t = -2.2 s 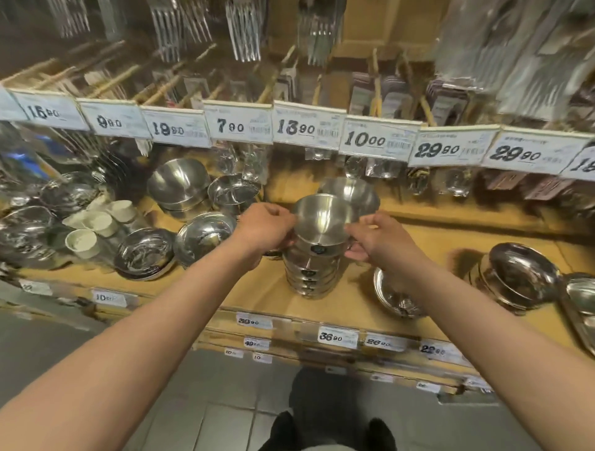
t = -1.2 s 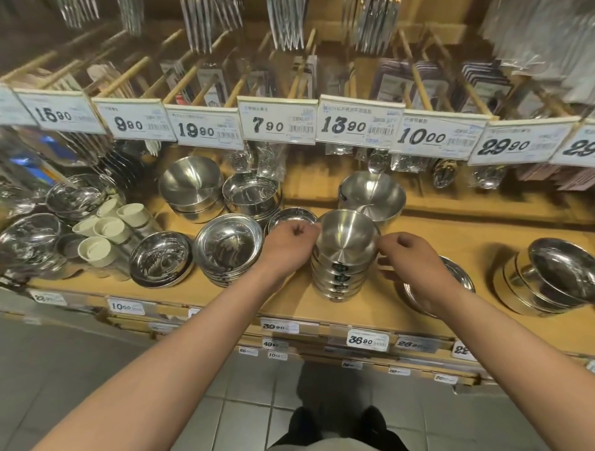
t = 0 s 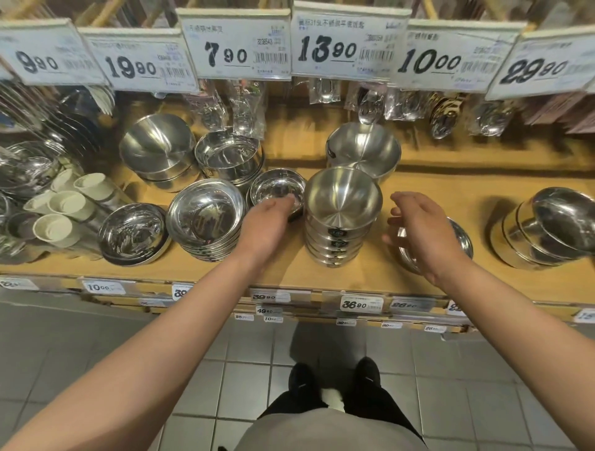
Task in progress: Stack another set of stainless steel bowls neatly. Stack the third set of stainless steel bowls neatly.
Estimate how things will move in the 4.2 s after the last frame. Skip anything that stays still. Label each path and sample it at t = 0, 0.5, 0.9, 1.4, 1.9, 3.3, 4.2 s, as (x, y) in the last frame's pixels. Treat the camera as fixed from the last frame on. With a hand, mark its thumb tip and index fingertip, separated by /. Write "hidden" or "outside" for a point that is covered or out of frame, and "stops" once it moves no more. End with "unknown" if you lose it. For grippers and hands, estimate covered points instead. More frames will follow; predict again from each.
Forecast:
shiny wide-rimmed steel bowl: (444, 245) (444, 245) (444, 245) (444, 245) (438, 246) (143, 207) (192, 205)
left hand: (293, 190)/(299, 202) (307, 189)/(312, 195) (305, 191)/(308, 196) (272, 234)/(281, 238) (286, 263)/(293, 264) (124, 225)/(134, 226) (170, 220)/(166, 215)
right hand: (393, 191)/(384, 195) (373, 197)/(367, 184) (371, 194)/(363, 184) (449, 234)/(440, 228) (450, 257)/(452, 249) (207, 218)/(206, 215) (239, 221)/(239, 225)

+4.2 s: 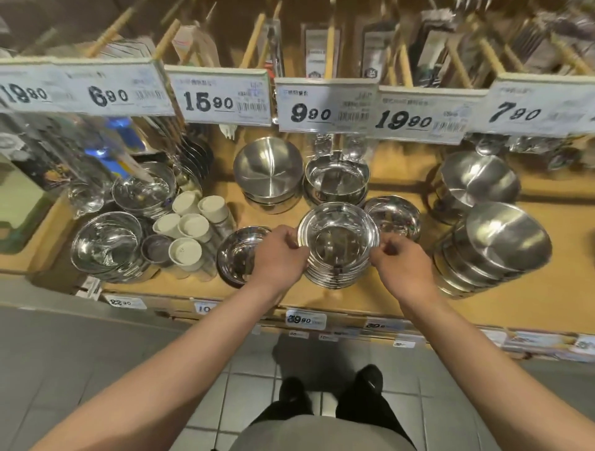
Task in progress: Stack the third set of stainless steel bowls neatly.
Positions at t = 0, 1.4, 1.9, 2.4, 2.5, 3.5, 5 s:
small polished steel bowl: (244, 254) (244, 254) (252, 254) (254, 252) (254, 253) (169, 274) (574, 306)
shiny wide-rimmed steel bowl: hidden hidden (255, 268) (255, 269) (255, 270) (259, 259) outside
left hand: (306, 248)/(304, 244) (308, 251)/(301, 234) (245, 268)/(238, 266) (239, 269)/(230, 271) (239, 272)/(230, 275) (138, 306)/(139, 304) (530, 308)/(535, 301)
right hand: (373, 251)/(371, 255) (375, 245)/(368, 245) (373, 269)/(370, 275) (335, 302)/(328, 306) (341, 306)/(332, 308) (264, 275)/(279, 266) outside

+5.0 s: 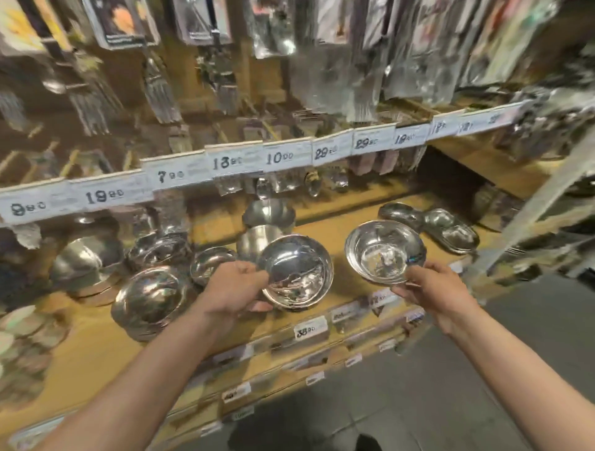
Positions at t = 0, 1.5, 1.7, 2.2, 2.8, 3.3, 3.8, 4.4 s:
small polished steel bowl: (295, 272) (350, 260) stops
shiny wide-rimmed steel bowl: (385, 251) (398, 238) (368, 234) (258, 249) (144, 272) (152, 284) (156, 291) (157, 291)
left hand: (270, 284)/(270, 278) (343, 260)/(339, 265) (372, 247)/(349, 249) (222, 263)/(232, 247) (106, 283)/(93, 283) (109, 299)/(113, 296) (116, 305)/(119, 295) (114, 309)/(120, 302)
right hand: (399, 273)/(406, 267) (419, 250)/(418, 242) (389, 246)/(384, 238) (294, 240)/(283, 234) (169, 269)/(173, 269) (182, 284)/(180, 283) (185, 288)/(180, 290) (184, 289)/(182, 290)

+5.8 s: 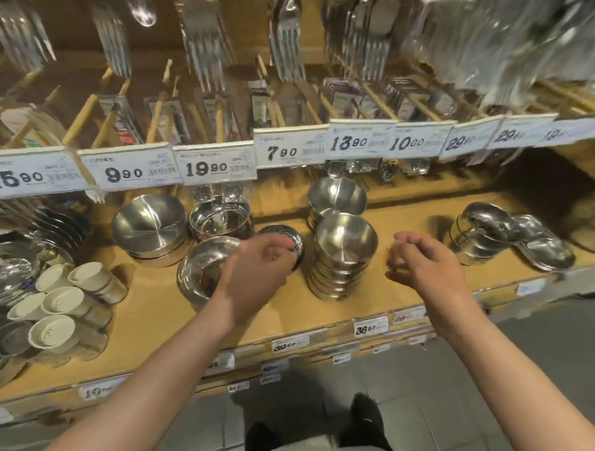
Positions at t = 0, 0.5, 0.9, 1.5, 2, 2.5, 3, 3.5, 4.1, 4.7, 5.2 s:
small polished steel bowl: (423, 263) (423, 263) (423, 261) (488, 210) (511, 207) (505, 211) (503, 212) (492, 214) (510, 214) (518, 212) (518, 212)
stack of small polished steel bowls: (482, 233) (482, 233) (482, 233) (482, 233) (482, 233) (482, 233) (482, 233) (475, 248) (490, 247) (485, 240) (485, 240)
left hand: (290, 253)/(297, 245) (407, 272)/(411, 269) (405, 271)/(398, 270) (459, 209)/(453, 203) (485, 208)/(478, 206) (481, 216)/(478, 213) (477, 215)/(477, 213) (462, 212)/(457, 226) (482, 212)/(490, 222) (446, 203)/(449, 206) (347, 200)/(350, 200)
right hand: (397, 243)/(391, 244) (472, 269)/(466, 261) (437, 268)/(432, 260) (502, 221)/(493, 225) (526, 206)/(516, 214) (519, 214)/(513, 213) (513, 220)/(513, 219) (519, 205)/(496, 217) (527, 214)/(504, 223) (548, 155)/(524, 159) (376, 204)/(378, 209)

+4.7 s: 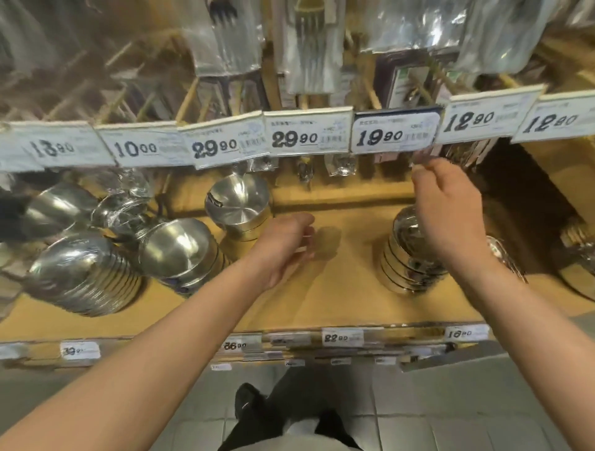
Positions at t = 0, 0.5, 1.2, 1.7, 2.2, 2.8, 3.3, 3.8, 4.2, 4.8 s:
wide brushed steel bowl: (238, 199) (238, 199) (243, 204) (307, 253) (330, 282) (319, 279) stops
polished straight-sided steel bowl: (245, 228) (245, 228) (245, 228) (245, 228) (244, 211) (250, 214) (189, 199) (123, 194) (42, 218) outside
left hand: (312, 217)/(317, 221) (128, 210)/(137, 209) (120, 219)/(131, 214) (189, 213)/(189, 213) (219, 216)/(221, 215) (232, 218)/(227, 219) (162, 214)/(158, 223) (89, 215)/(92, 216) (1, 255)/(13, 254) outside
right hand: (421, 163)/(403, 167) (260, 210)/(264, 215) (261, 219)/(262, 219) (321, 273)/(319, 274) (336, 302)/(353, 299) (327, 300)/(333, 306) (315, 276)/(332, 273) (289, 267)/(284, 271) (225, 279)/(222, 269) (109, 333)/(99, 331)

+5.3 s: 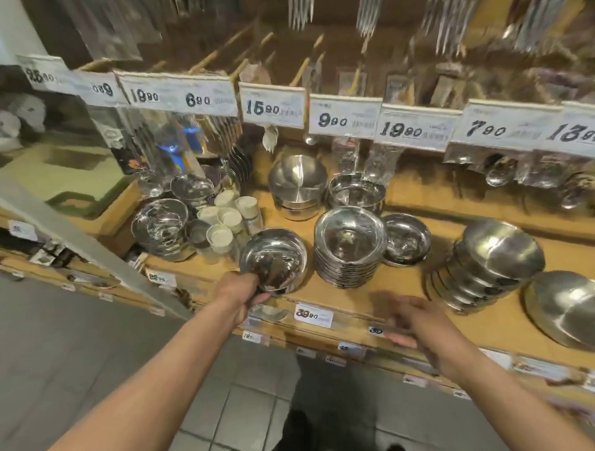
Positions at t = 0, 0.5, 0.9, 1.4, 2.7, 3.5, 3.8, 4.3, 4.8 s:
polished straight-sided steel bowl: (274, 260) (279, 252) (280, 246) (287, 242) stops
small polished steel bowl: (404, 238) (404, 238) (404, 238) (404, 238) (418, 205) (410, 199) (438, 225) (557, 250) outside
shiny wide-rimmed steel bowl: (406, 259) (406, 259) (406, 259) (403, 253) (415, 222) (403, 222) (427, 250) (542, 291) outside
left hand: (260, 285)/(263, 280) (266, 276)/(270, 273) (271, 270)/(280, 276) (278, 260)/(280, 260) (292, 241)/(293, 235) (358, 184)/(358, 179) (398, 215)/(401, 208) (500, 223)/(515, 207) (586, 237)/outside
right hand: (392, 306)/(383, 301) (394, 303)/(387, 302) (395, 289)/(388, 287) (392, 261)/(400, 255) (407, 235)/(418, 227) (413, 241)/(416, 226) (443, 263)/(446, 245) (568, 309)/(561, 289) outside

